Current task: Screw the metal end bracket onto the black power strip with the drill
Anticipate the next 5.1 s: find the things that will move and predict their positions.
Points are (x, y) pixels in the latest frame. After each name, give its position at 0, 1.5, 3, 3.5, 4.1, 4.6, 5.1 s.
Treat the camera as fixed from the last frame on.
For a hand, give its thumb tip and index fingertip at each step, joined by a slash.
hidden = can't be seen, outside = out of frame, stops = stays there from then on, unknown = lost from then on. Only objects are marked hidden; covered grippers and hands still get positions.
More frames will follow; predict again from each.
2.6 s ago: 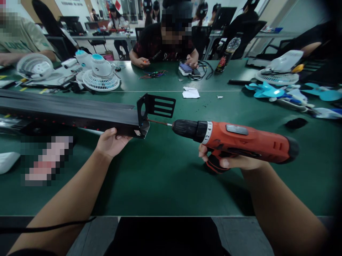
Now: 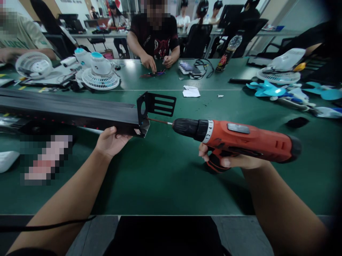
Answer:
black slotted metal end bracket: (156, 105) (156, 105) (156, 105) (156, 105) (152, 129) stops

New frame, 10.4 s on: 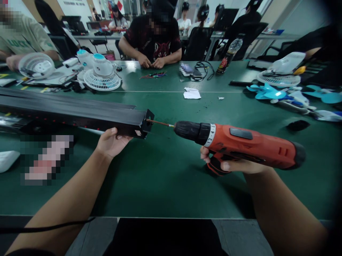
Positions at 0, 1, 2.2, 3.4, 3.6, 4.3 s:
right hand: (223, 170)/(204, 152) (214, 162)/(200, 151) (216, 169)/(203, 155) (218, 165)/(202, 155) (219, 164)/(205, 158) (218, 157)/(208, 162)

